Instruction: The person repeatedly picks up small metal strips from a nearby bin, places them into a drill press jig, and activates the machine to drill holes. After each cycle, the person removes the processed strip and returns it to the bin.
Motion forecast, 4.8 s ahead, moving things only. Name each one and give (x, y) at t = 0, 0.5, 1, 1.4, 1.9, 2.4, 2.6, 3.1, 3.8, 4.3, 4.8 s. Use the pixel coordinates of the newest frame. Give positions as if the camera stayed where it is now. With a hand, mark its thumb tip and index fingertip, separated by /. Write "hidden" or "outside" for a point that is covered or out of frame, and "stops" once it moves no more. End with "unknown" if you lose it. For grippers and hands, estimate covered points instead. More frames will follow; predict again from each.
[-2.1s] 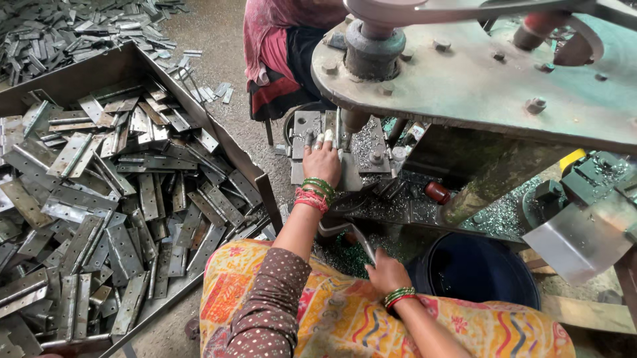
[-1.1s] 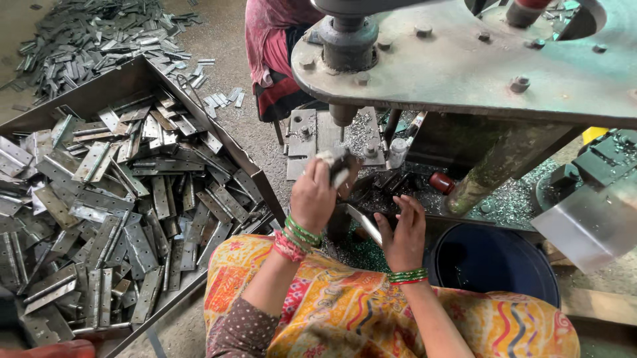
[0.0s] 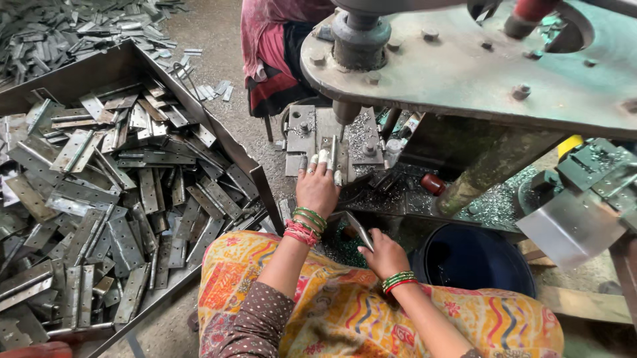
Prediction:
steel hinge with holes: (333, 158) (335, 157) (339, 146) (337, 144) (335, 134) (328, 117) (330, 128) stops
steel hinge with holes: hidden hidden hidden hidden hidden hidden hidden hidden (173, 217) (210, 165) (321, 163)
left hand: (338, 185)/(328, 169) (337, 184)/(330, 169) (336, 168)/(332, 161) (337, 168)/(333, 164) (335, 167)/(333, 163) (331, 157)/(331, 155) (332, 159)/(328, 157) (331, 163)/(331, 159) (186, 226)/(180, 218) (200, 191)/(203, 178) (329, 187)/(317, 173)
right hand: (360, 250)/(374, 237) (366, 255)/(377, 248) (365, 246)/(379, 239) (362, 250)/(378, 241) (361, 248)/(374, 241) (360, 248)/(374, 243) (361, 242)/(376, 233) (362, 251)/(376, 247) (367, 227)/(376, 220) stops

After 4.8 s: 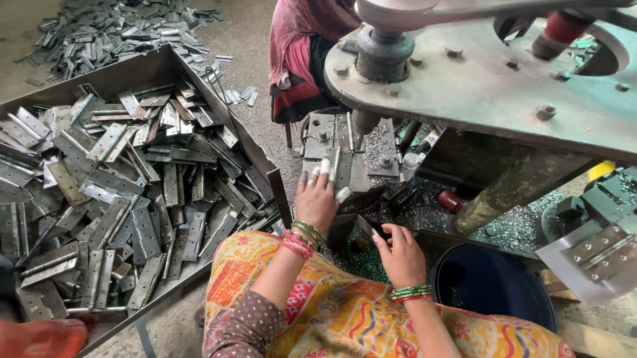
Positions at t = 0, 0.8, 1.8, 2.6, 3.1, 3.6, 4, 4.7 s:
steel hinge with holes: (335, 167) (348, 156) (347, 152) (347, 126) (344, 153) (355, 165) (335, 161) (349, 154)
left hand: (342, 192)/(331, 177) (347, 183)/(343, 170) (345, 179)/(343, 171) (344, 155)/(343, 153) (345, 183)/(344, 177) (351, 176)/(348, 170) (338, 179)/(325, 171) (347, 183)/(343, 171)
right hand: (376, 237)/(385, 228) (369, 253)/(384, 243) (370, 254)/(388, 245) (370, 260)/(385, 253) (378, 228)/(394, 217) (384, 224)/(400, 211) (383, 226)/(398, 213) (369, 256)/(384, 244)

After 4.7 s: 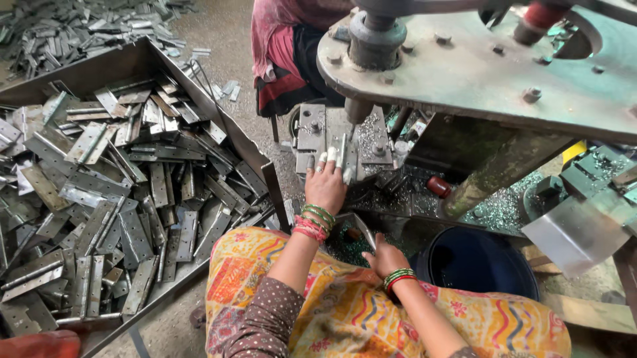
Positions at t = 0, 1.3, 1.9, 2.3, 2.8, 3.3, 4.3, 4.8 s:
steel hinge with holes: (342, 153) (339, 146) (337, 139) (333, 134) (341, 127) stops
steel hinge with holes: hidden hidden hidden hidden (203, 226) (214, 227) (330, 164) (330, 164)
left hand: (341, 181)/(337, 170) (338, 170)/(336, 163) (338, 171)/(335, 168) (333, 167)/(333, 167) (207, 223)/(204, 215) (209, 240)/(210, 231) (315, 176)/(314, 168) (308, 182)/(313, 171)
right hand: (364, 252)/(379, 240) (364, 250)/(380, 240) (363, 249)/(379, 239) (363, 259)/(376, 254) (371, 235)/(379, 223) (376, 237)/(384, 226) (370, 237)/(380, 225) (370, 238)/(380, 226)

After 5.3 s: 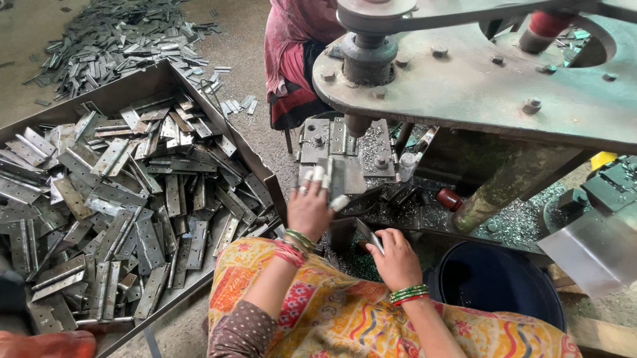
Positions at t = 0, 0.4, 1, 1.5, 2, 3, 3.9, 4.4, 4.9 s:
steel hinge with holes: (324, 177) (345, 164) (346, 166) (345, 158) (344, 159) (344, 133) (345, 165) (336, 174) (343, 164)
left hand: (335, 204)/(324, 180) (345, 187)/(339, 173) (345, 186)/(339, 172) (341, 184)/(339, 177) (341, 183)/(338, 175) (340, 166)/(339, 164) (341, 173)/(338, 169) (341, 198)/(327, 179) (345, 189)/(337, 179)
right hand: (369, 245)/(379, 233) (370, 247)/(382, 235) (373, 256)/(387, 247) (373, 248)/(388, 240) (369, 262)/(386, 252) (370, 264)/(384, 254) (385, 224)/(403, 209) (381, 226)/(399, 211) (368, 263)/(382, 251)

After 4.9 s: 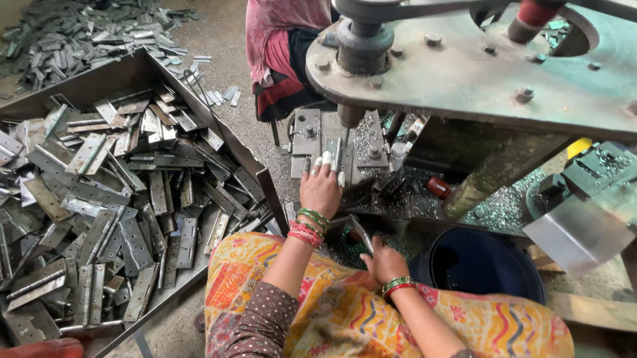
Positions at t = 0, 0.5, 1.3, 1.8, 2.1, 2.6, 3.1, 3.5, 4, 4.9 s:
bent metal lever handle: (362, 235) (361, 244) (355, 229) (349, 239) (325, 244) (315, 241) (318, 236) (350, 229) (378, 232) (392, 237)
steel hinge with holes: (337, 158) (341, 152) (342, 134) (331, 133) (339, 132) stops
steel hinge with holes: (187, 242) (187, 242) (187, 242) (187, 242) (187, 242) (190, 238) (193, 237) (197, 237) (206, 230) (330, 168)
left hand: (340, 183)/(332, 173) (339, 176)/(336, 170) (339, 168)/(337, 164) (330, 164)/(329, 164) (255, 189)/(252, 179) (190, 245)/(175, 229) (190, 252)/(192, 239) (194, 247)/(191, 235) (195, 238)/(197, 227) (308, 188)/(315, 171)
right hand: (362, 256)/(376, 244) (367, 260)/(382, 253) (366, 252)/(381, 242) (360, 256)/(374, 251) (367, 238)/(376, 229) (370, 234)/(380, 226) (371, 233)/(379, 224) (372, 238)/(381, 227) stops

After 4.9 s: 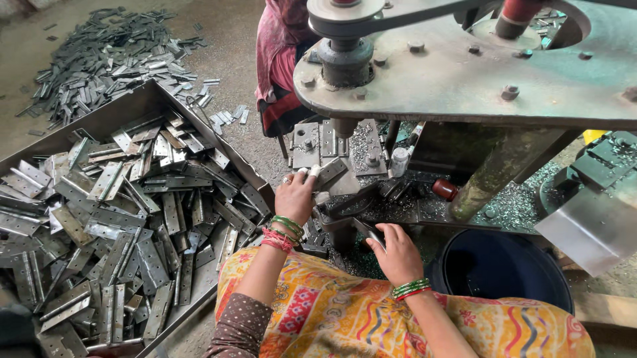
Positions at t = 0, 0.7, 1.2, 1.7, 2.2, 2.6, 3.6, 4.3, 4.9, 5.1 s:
bent metal lever handle: (369, 234) (382, 244) (382, 244) (382, 244) (377, 243) (361, 234) (357, 228) (353, 227) (352, 228) (352, 243)
steel hinge with holes: (327, 173) (359, 216) (379, 229) (374, 232) (339, 180) (336, 176) (339, 167) (338, 159) (337, 148) (335, 144)
left hand: (307, 194)/(312, 177) (343, 237)/(347, 224) (367, 256)/(368, 241) (359, 247)/(363, 231) (332, 207)/(332, 198) (336, 206)/(329, 190) (337, 188)/(334, 180) (339, 185)/(337, 177) (342, 173)/(338, 169) (339, 176)/(338, 169)
right hand: (370, 239)/(380, 226) (376, 230)/(380, 224) (386, 228)/(383, 224) (393, 226)/(386, 224) (382, 227)/(380, 214) (376, 228)/(382, 215) (377, 247)/(390, 238) (375, 252)/(392, 243) (375, 251)/(389, 244) (374, 264)/(386, 258)

